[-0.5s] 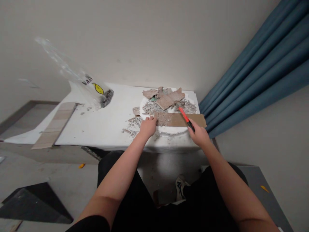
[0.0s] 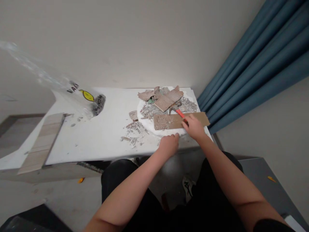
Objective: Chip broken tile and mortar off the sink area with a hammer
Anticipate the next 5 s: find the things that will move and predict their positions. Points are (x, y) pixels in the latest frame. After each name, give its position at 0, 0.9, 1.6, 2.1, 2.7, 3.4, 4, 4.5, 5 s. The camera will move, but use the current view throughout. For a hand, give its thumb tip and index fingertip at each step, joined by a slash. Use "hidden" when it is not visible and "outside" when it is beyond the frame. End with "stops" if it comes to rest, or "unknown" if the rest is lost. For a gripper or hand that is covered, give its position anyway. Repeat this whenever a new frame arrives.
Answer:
hammer with red and black handle: (184, 118) (188, 122) stops
left hand: (177, 144)/(176, 137) (181, 165)/(181, 163) (182, 165)/(182, 161) (185, 164)/(186, 163) (184, 165)/(184, 161) (183, 166)/(182, 160) (183, 163)/(185, 159) (182, 163)/(182, 159) (183, 164)/(182, 160)
right hand: (182, 123)/(182, 123) (170, 127)/(170, 127) (171, 121)/(172, 123) (162, 120)/(162, 121) (167, 127)/(168, 127) (168, 128)/(168, 127) (157, 129)/(157, 130) (168, 127)/(168, 129) (167, 128)/(167, 128)

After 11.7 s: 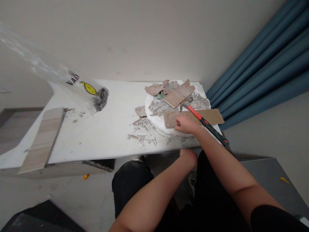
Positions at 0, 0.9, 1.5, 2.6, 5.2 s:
right hand: (178, 126)/(177, 126) (171, 119)/(172, 120) (175, 125)/(175, 126) (168, 125)/(169, 126) (168, 125)/(168, 124)

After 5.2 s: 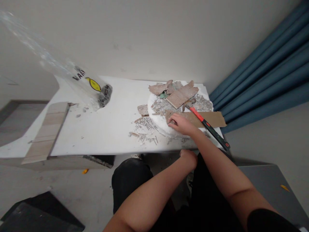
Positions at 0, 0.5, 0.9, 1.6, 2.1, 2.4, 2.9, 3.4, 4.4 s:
right hand: (170, 125)/(170, 124) (173, 121)/(173, 122) (174, 123)/(175, 124) (167, 123)/(168, 126) (172, 128)/(171, 129) (183, 120)/(180, 116) (174, 143)/(173, 141) (166, 143)/(166, 141) (160, 141)/(159, 140)

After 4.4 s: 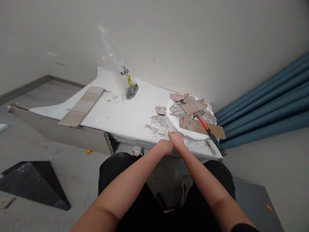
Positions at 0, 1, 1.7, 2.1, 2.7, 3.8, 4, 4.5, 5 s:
hammer with red and black handle: (209, 130) (209, 130) (208, 129) (207, 129) (209, 127) (220, 126) (220, 126) (220, 127) (213, 129)
left hand: (170, 155)/(169, 149) (182, 116)/(180, 117) (193, 116)/(191, 117) (192, 115)/(190, 117) (192, 116)/(190, 117) (193, 116)/(190, 118) (193, 116)/(190, 118) (192, 117)/(190, 117) (192, 118)/(191, 112)
right hand: (171, 136)/(169, 136) (196, 129)/(195, 124) (206, 130)/(207, 127) (206, 134)/(209, 132) (212, 136)/(212, 136) (220, 133)/(216, 126) (220, 133)/(216, 125) (220, 134)/(216, 126) (214, 136)/(210, 128)

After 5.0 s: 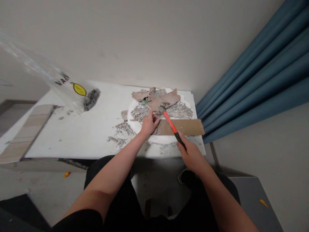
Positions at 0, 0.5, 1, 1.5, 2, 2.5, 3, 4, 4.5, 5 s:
left hand: (160, 119)/(157, 112) (160, 119)/(158, 112) (160, 120)/(157, 113) (160, 121)/(158, 112) (153, 118)/(154, 111) (154, 121)/(155, 122) (155, 121)/(156, 122) (163, 136)/(157, 121) (129, 142)/(128, 141) (127, 142)/(127, 142)
right hand: (179, 143)/(177, 130) (180, 143)/(178, 130) (179, 143)/(177, 129) (179, 145)/(177, 132) (176, 146)/(175, 134) (178, 148)/(177, 136) (179, 149)/(178, 136) (178, 147)/(176, 134) (183, 142)/(182, 131) (181, 143)/(181, 132)

